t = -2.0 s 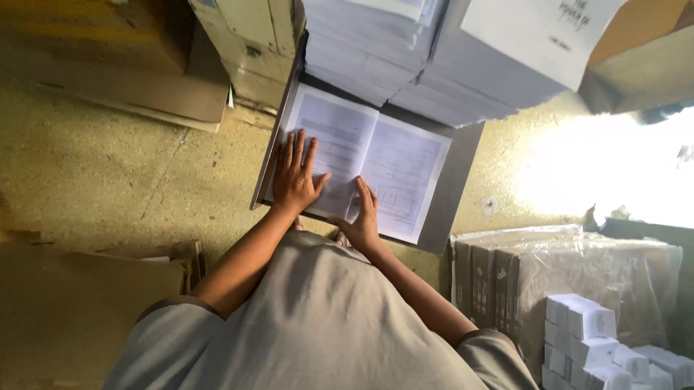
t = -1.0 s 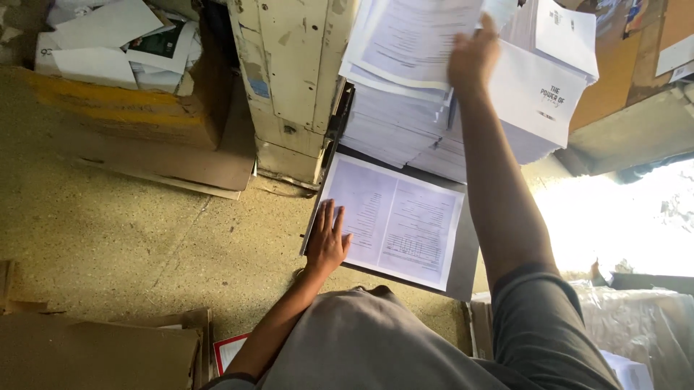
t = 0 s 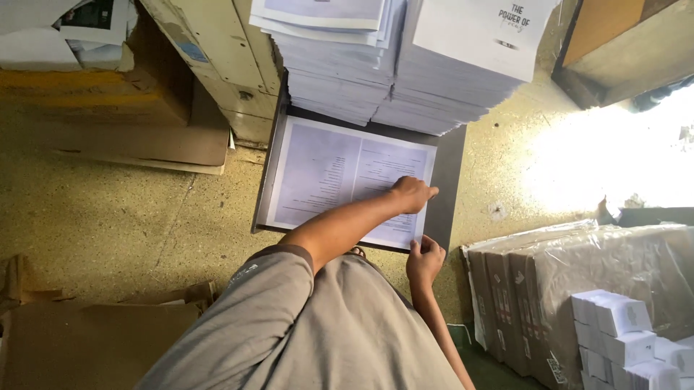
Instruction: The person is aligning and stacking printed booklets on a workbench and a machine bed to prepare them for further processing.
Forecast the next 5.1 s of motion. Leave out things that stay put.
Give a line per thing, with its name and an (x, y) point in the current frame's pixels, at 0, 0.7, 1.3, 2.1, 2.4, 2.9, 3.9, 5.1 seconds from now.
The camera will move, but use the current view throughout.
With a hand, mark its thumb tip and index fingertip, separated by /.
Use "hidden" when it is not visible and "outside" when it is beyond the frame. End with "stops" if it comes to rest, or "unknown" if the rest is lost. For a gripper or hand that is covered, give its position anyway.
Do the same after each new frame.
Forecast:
printed sheet booklet: (354, 182) (352, 179) (352, 180) (352, 180) (346, 180) (320, 169) (325, 176) (355, 143)
left hand: (423, 196)/(432, 197) (416, 189)/(416, 169) (425, 186)/(414, 165) (403, 193)/(412, 181) (332, 182)/(337, 166) (312, 179)/(311, 157) (326, 186)/(305, 153) (302, 192)/(295, 161)
right hand: (412, 242)/(424, 238) (402, 241)/(405, 244) (404, 246)/(412, 248) (420, 208)/(422, 189) (373, 193)/(375, 171) (330, 182)/(332, 157) (361, 138)/(383, 133) (397, 170)/(404, 180)

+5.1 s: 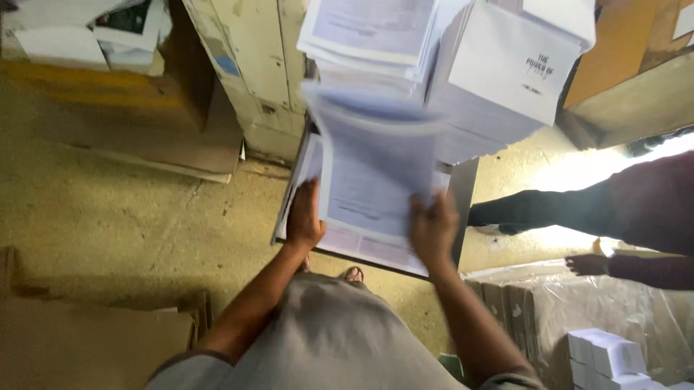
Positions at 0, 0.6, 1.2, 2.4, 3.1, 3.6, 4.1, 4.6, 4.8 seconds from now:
printed sheet booklet: (374, 168) outside (367, 30) stops
printed sheet booklet: (369, 247) (369, 247) (369, 247) (441, 213) (441, 214) (394, 204) (353, 189) (337, 182) (336, 180)
left hand: (321, 211)/(318, 181) (334, 215)/(321, 186) (408, 232)/(432, 219) (433, 213)/(425, 194) (432, 209)/(448, 181) (394, 210)/(402, 194) (322, 189)/(326, 177) (334, 200)/(324, 173) (335, 201)/(322, 171)
right hand: (418, 198)/(424, 208) (419, 1)/(426, 3) (415, 272)/(435, 263) (411, 268)/(415, 267) (416, 272)/(426, 272) (417, 224)/(420, 204) (354, 203)/(360, 182) (344, 201)/(350, 178) (339, 232)/(351, 195)

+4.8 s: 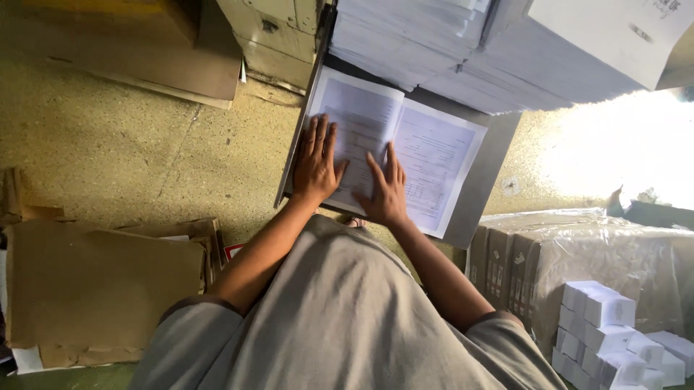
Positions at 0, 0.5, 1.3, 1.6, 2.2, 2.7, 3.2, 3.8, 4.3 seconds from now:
printed sheet booklet: (352, 141) (350, 142) (353, 145) (359, 150) outside outside stops
printed sheet booklet: (436, 168) (436, 168) (436, 168) (436, 168) (436, 168) (436, 168) (376, 153) (387, 158) (387, 157)
left hand: (348, 159)/(335, 124) (353, 161)/(331, 121) (350, 161)/(334, 128) (329, 169)/(320, 131) (341, 174)/(327, 143) (367, 167)/(373, 137) (447, 176)/(468, 171) (466, 174)/(454, 147) (459, 171)/(450, 142)
right hand: (352, 194)/(367, 155) (396, 99)/(421, 100) (374, 174)/(392, 169) (395, 192)/(399, 188) outside (462, 201)/(481, 195) (438, 222)/(438, 222) (426, 232)/(431, 236) (430, 236)/(435, 236)

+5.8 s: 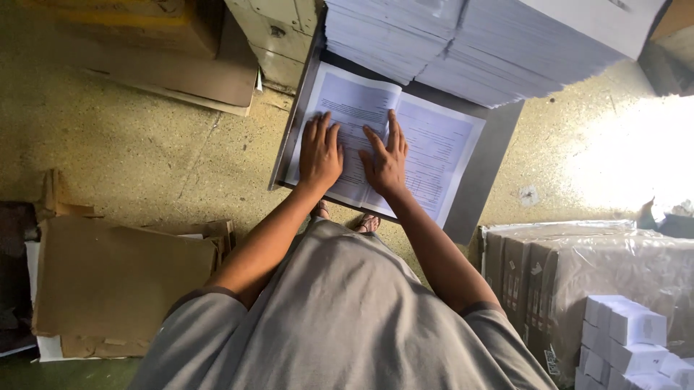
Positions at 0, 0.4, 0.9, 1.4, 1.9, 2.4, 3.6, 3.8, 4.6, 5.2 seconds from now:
printed sheet booklet: (347, 132) (346, 131) (350, 130) (352, 131) (349, 134) outside hidden hidden hidden hidden
printed sheet booklet: (436, 160) (436, 160) (436, 160) (436, 160) (436, 160) (436, 160) (436, 160) (383, 151) (384, 150) (356, 135)
left hand: (340, 144)/(338, 127) (346, 148)/(333, 115) (349, 150)/(332, 115) (348, 151)/(331, 116) (346, 154)/(328, 120) (341, 161)/(325, 127) (440, 173)/(446, 168) (444, 172)/(442, 165) (367, 145)/(360, 126) (344, 136)/(341, 112)
right hand: (359, 150)/(364, 127) (352, 157)/(361, 127) (384, 133)/(407, 118) (373, 176)/(405, 138) (373, 161)/(390, 156) (501, 65)/(540, 47) (431, 230)/(456, 219) (436, 205)/(442, 204) (408, 170)/(415, 146) (364, 149)/(372, 123)

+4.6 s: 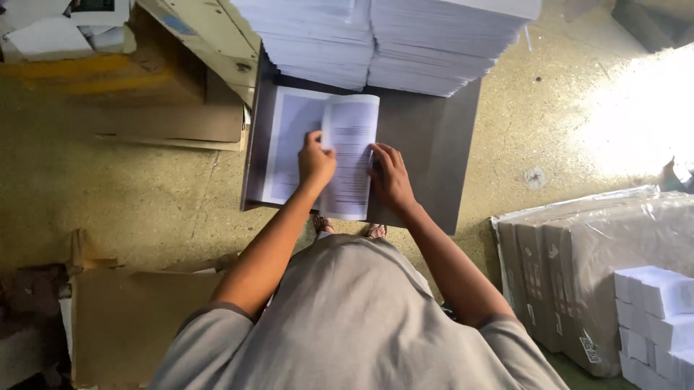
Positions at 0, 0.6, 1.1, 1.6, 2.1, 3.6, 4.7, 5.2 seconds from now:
printed sheet booklet: (338, 154) (312, 145) (307, 141) (304, 135) (311, 140) outside hidden hidden
bundle of folded booklets: outside outside outside outside outside outside outside (625, 137)
left hand: (333, 153)/(323, 136) (308, 149)/(300, 127) (318, 160)/(299, 131) (322, 165)/(297, 129) (323, 165)/(297, 129) (206, 172)/(187, 146) (224, 179)/(210, 156) (531, 280)/(533, 270)
right hand: (369, 169)/(372, 145) (327, 157)/(329, 132) (325, 155)/(328, 130) (324, 207)/(342, 160) (359, 103)/(384, 94) outside outside outside

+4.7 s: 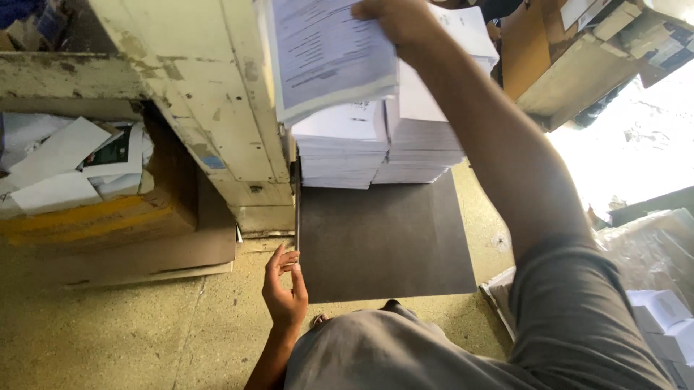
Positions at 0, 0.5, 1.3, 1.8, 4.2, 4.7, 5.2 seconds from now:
bundle of folded booklets: (334, 54) (576, 170) (631, 116) outside outside outside outside
left hand: (293, 265)/(282, 246) (586, 254)/(581, 252) (572, 133)/(578, 130) outside outside outside outside
right hand: (355, 10)/(359, 5) (677, 198)/(679, 191) (672, 96)/outside outside outside outside outside

